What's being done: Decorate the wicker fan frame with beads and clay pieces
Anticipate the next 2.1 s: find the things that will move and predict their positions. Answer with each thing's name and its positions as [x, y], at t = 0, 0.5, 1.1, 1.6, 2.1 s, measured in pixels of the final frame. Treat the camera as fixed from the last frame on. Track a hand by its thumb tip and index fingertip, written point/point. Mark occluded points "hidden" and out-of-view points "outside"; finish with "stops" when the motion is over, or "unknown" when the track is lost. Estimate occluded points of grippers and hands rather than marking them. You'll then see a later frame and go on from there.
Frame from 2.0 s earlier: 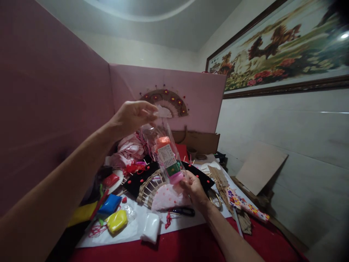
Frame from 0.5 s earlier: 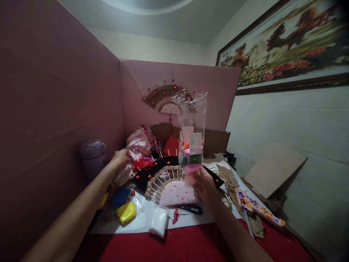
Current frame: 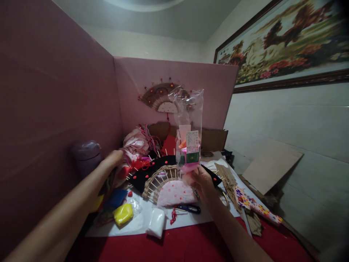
clear plastic bag with label: [189, 134] [188, 134] [172, 141] [166, 147] [183, 137]
black clay packet: hidden hidden [140, 90] [154, 124] [184, 128]
right hand: [192, 171]/[191, 168] [192, 171]/[190, 167] [187, 175]/[187, 169] [187, 177]/[184, 171] [192, 172]/[188, 168]

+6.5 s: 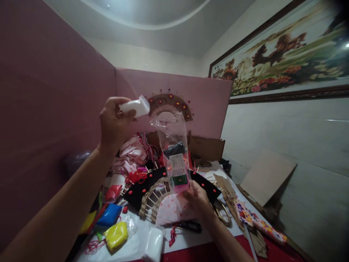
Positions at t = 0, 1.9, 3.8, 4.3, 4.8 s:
white clay packet: [153, 245] [153, 245] hidden [153, 255] [154, 238]

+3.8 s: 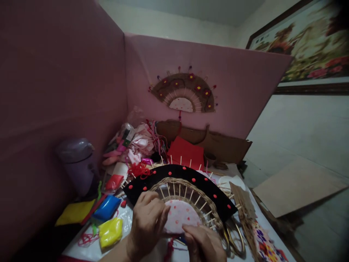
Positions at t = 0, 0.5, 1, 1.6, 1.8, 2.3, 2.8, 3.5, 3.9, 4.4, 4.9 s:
white clay packet: hidden outside [146, 253] [170, 211] [169, 220] [168, 218] [166, 220] [166, 224] stops
left hand: [165, 205]/[167, 215] [150, 188]/[150, 198] [166, 202]/[163, 215] [173, 214]/[173, 202] [174, 220]/[172, 200] [173, 217]/[170, 205] [173, 221]/[169, 208] [172, 223]/[171, 208] stops

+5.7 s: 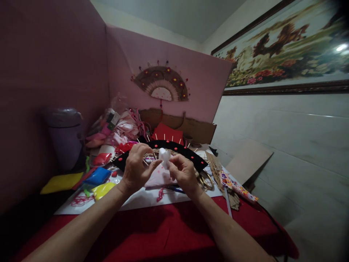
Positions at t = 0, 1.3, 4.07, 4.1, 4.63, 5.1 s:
red cord bundle: [127, 147] [127, 147] hidden hidden [113, 143] [109, 143]
left hand: [162, 161]/[156, 157] [160, 168]/[153, 178] [117, 109]/[109, 111] [116, 111]/[108, 112] [120, 116]/[120, 114] unknown
right hand: [167, 164]/[168, 167] [165, 170]/[161, 170] [173, 167]/[170, 169] stops

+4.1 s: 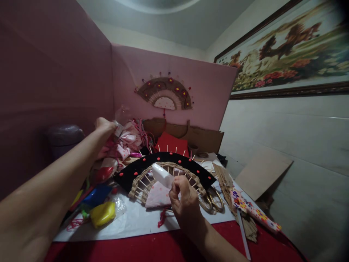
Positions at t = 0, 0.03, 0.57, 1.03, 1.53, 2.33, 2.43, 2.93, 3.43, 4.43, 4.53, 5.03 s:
white clay packet: [162, 175] [163, 176] [162, 175] [164, 175] [167, 172] [162, 176] [161, 177] [166, 182] [160, 184] [160, 186] [160, 186] [159, 190]
red cord bundle: hidden hidden [114, 159] [109, 160] [102, 161] stops
left hand: [120, 122]/[113, 124] [119, 124]/[112, 124] [123, 129]/[123, 127] unknown
right hand: [176, 187]/[173, 190] [176, 187]/[173, 190] [177, 187]/[174, 192] [178, 186]/[174, 191] [180, 184]/[177, 187] [170, 187]/[168, 187] [169, 189]/[165, 186] [173, 188]/[166, 180] [174, 185]/[166, 179] [168, 186]/[165, 180] [168, 186]/[165, 179] [166, 190]/[166, 190]

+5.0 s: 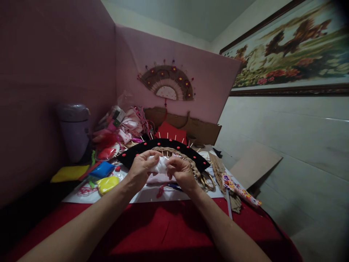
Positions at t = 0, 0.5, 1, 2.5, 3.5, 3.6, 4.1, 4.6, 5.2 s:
left hand: [162, 156]/[160, 156] [164, 156]/[162, 159] [161, 155]/[160, 155] [162, 159]/[161, 157] [166, 166]/[162, 158] [166, 165]/[162, 159] [160, 159]/[157, 157] [159, 157]/[155, 157] [161, 164]/[157, 162]
right hand: [165, 166]/[165, 166] [165, 167]/[163, 162] [165, 165]/[162, 156] [164, 170]/[165, 166] [160, 170]/[163, 163] [160, 171]/[165, 167] [159, 172]/[161, 166] [166, 163]/[161, 164] [162, 175]/[160, 169]

